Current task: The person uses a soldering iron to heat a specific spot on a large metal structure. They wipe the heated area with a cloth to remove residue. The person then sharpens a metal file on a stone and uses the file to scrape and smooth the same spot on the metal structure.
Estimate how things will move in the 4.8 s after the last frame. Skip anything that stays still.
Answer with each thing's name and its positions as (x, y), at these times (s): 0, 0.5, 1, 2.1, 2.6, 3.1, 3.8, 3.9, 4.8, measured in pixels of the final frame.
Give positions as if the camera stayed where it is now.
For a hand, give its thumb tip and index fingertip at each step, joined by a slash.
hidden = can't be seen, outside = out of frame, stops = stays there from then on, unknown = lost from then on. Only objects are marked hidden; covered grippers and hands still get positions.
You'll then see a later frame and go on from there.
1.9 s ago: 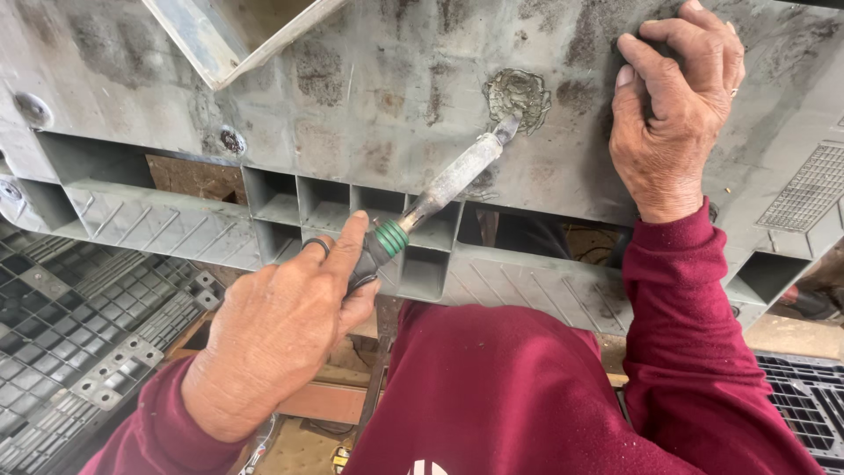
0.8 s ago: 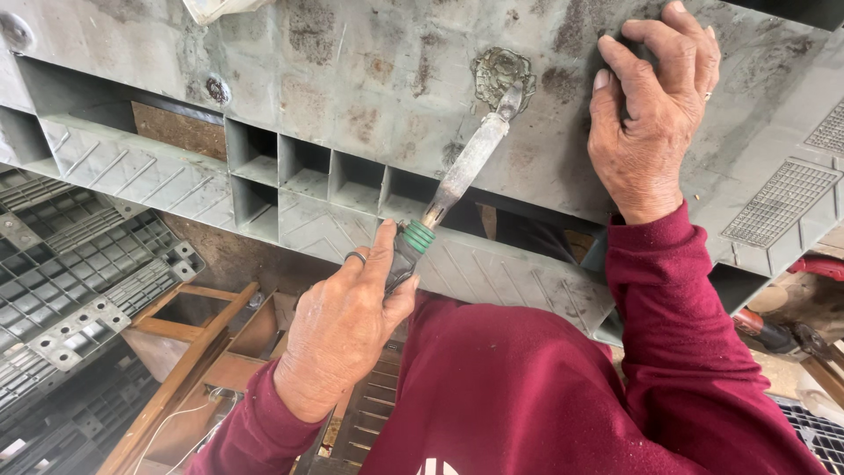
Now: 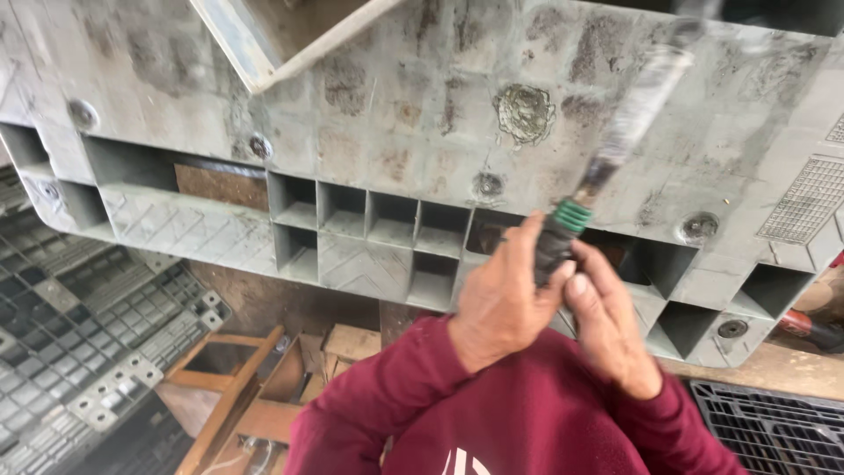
green-handled soldering iron: (604, 158) (646, 183) (631, 240) (631, 221) (644, 174) (638, 172) (627, 193) (620, 200) (621, 190)
left hand: (568, 274)/(534, 212) (538, 229)/(531, 197) (503, 174)/(502, 163) (503, 166)/(501, 157) stops
right hand: (576, 272)/(567, 234) (631, 268)/(645, 237) (668, 326)/(673, 264) (702, 309)/(681, 230) (708, 254)/(687, 188) (695, 262)/(692, 188) (670, 297)/(673, 215) (660, 299)/(670, 221) (657, 277)/(668, 200)

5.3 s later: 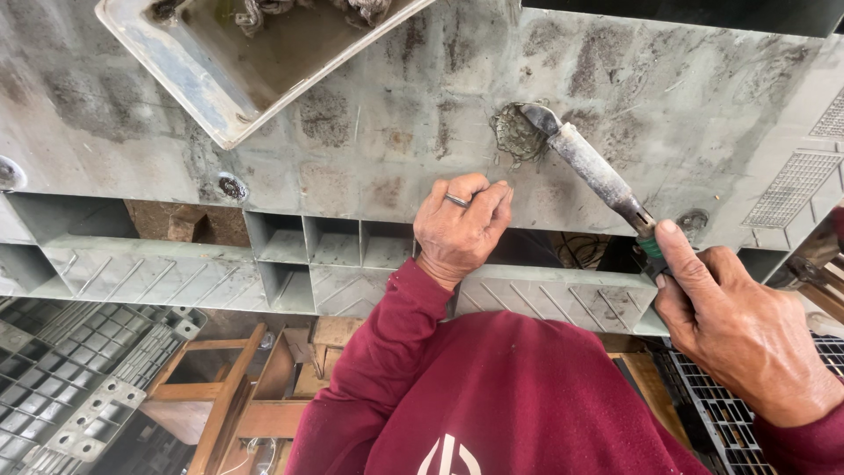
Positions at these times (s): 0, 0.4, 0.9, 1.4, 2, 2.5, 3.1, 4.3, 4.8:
green-handled soldering iron: (621, 201) (610, 223) (625, 210) (628, 214) (627, 229) (619, 229) (582, 247) (567, 116) (572, 114)
small twisted gray rag: (253, 15) (253, 15) (253, 15) (253, 15) (253, 15) (253, 15) (253, 15) (253, 15) outside
left hand: (504, 189)/(502, 184) (501, 189)/(500, 183) (500, 189)/(499, 184) (502, 189)/(499, 184) (498, 186)/(497, 183) (477, 192)/(483, 178) (474, 195)/(474, 181) outside outside
right hand: (665, 288)/(665, 219) (655, 312)/(658, 236) (672, 301)/(673, 229) (662, 301)/(674, 228) (676, 319)/(682, 245) (654, 321)/(661, 248) (603, 333)/(621, 267) (532, 196)/(560, 152) (534, 199)/(562, 154)

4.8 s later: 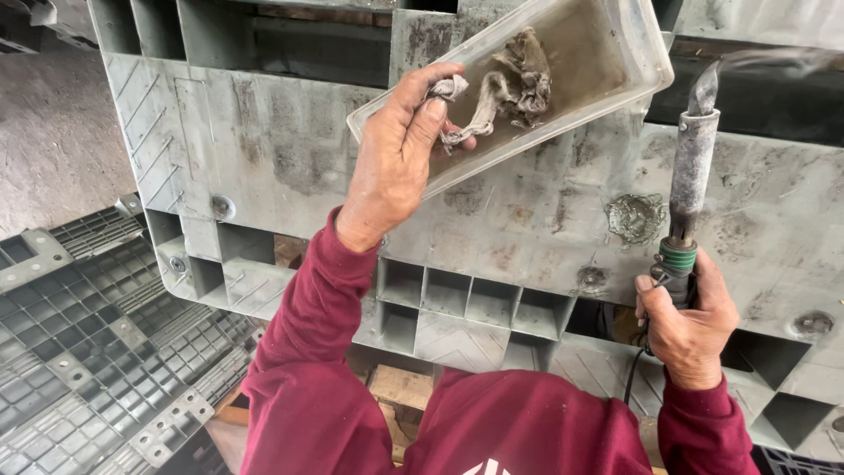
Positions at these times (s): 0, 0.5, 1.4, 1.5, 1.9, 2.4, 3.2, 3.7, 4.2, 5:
green-handled soldering iron: (686, 208) (674, 217) (681, 209) (683, 214) (735, 217) (771, 223) (765, 220) (767, 224) (768, 223) (785, 293)
small twisted gray rag: (472, 108) (467, 121) (539, 133) (548, 134) (592, 141) (640, 199) (676, 194) (675, 213) (683, 225) (659, 226)
left hand: (446, 107)/(461, 77) (455, 137)/(450, 110) (455, 107)/(458, 118) unknown
right hand: (645, 278)/(674, 241) (644, 284)/(670, 243) (644, 282)/(668, 247) (646, 282)/(668, 248) (683, 286)/(710, 254) (709, 290)/(748, 255) (708, 286)/(751, 250) (709, 287)/(751, 251) (711, 289)/(754, 254) (739, 366)/(788, 330)

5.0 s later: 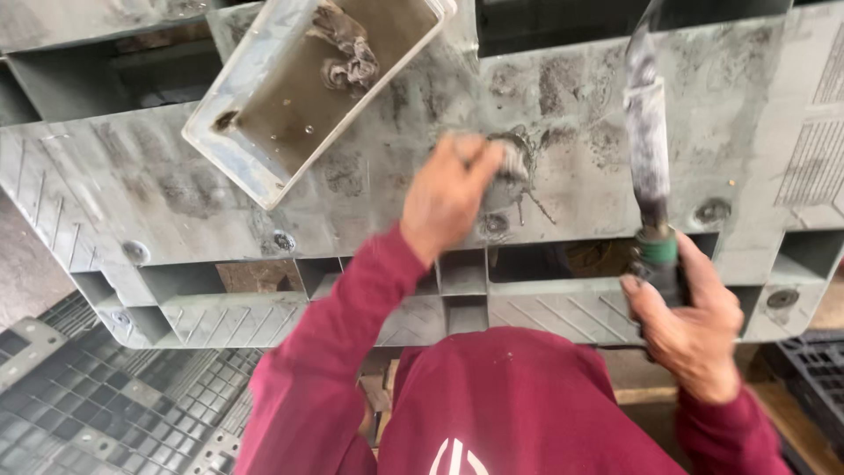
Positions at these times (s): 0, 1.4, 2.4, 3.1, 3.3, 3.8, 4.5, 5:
green-handled soldering iron: (651, 191) (565, 252) (580, 237) (584, 254) (584, 262) (592, 252) (606, 244) (636, 229)
small twisted gray rag: (512, 158) (439, 120) (446, 125) (446, 123) (446, 124) (448, 125) (448, 127) (447, 132)
left hand: (488, 179)/(504, 158) (437, 144)/(425, 123) (452, 150)/(438, 114) stops
right hand: (629, 275)/(663, 227) (594, 351)/(609, 282) (600, 331)/(621, 266) (615, 347)/(633, 283) (616, 347)/(629, 280) (618, 337)/(633, 271) (644, 320)/(647, 258) (697, 299)/(691, 233)

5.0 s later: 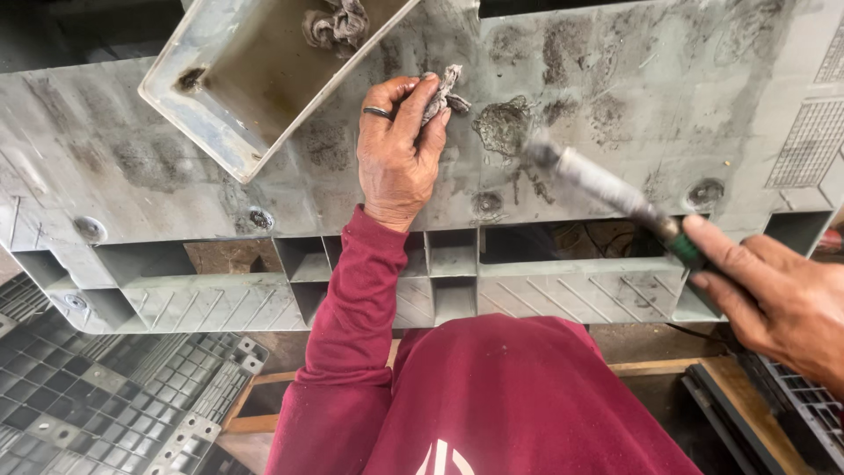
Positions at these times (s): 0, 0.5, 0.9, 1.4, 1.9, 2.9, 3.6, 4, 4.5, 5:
green-handled soldering iron: (636, 207) (637, 174) (580, 196) (576, 193) (568, 197) (567, 195) (598, 189) (600, 194) (597, 212) (591, 204)
small twisted gray rag: (444, 98) (449, 105) (439, 113) (438, 114) (438, 113) stops
left hand: (447, 113)/(436, 80) (446, 132)/(437, 101) (441, 136)/(428, 109) (440, 137)/(427, 109) (439, 135)/(426, 110) (436, 134)/(421, 108) (435, 133)/(421, 108) (434, 134)/(420, 108) (434, 136)/(420, 110) (441, 141)/(423, 110)
right hand: (694, 278)/(693, 212) (689, 255)/(688, 187) (622, 275)/(626, 207) (601, 282)/(614, 214) (593, 286)/(604, 220) (588, 288)/(600, 223) (622, 279)/(635, 212) (643, 278)/(644, 208) (645, 299)/(645, 221) (640, 287)/(640, 218)

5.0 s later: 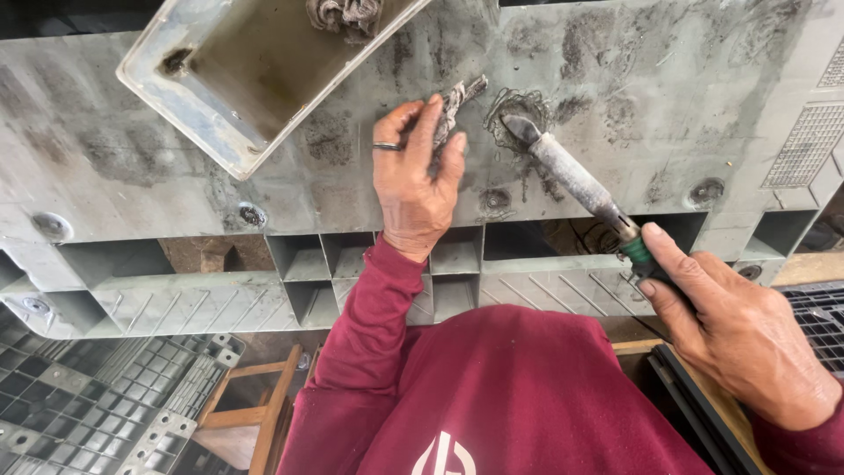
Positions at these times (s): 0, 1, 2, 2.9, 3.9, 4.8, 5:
green-handled soldering iron: (604, 208) (673, 194) (675, 211) (600, 236) (595, 232) (591, 243) (593, 235)
small twisted gray rag: (452, 106) (541, 85) (541, 162) (492, 85) stops
left hand: (456, 141)/(440, 109) (532, 129)/(532, 92) (528, 158)/(547, 123) (487, 123)/(483, 71) (482, 116)/(481, 67) (476, 110)/(475, 64) (477, 112)/(474, 67)
right hand: (652, 292)/(655, 224) (670, 281)/(700, 227) (694, 297)/(719, 238) (641, 321)/(646, 254) (638, 321)/(640, 253) (623, 330)/(634, 260) (621, 325)/(632, 255)

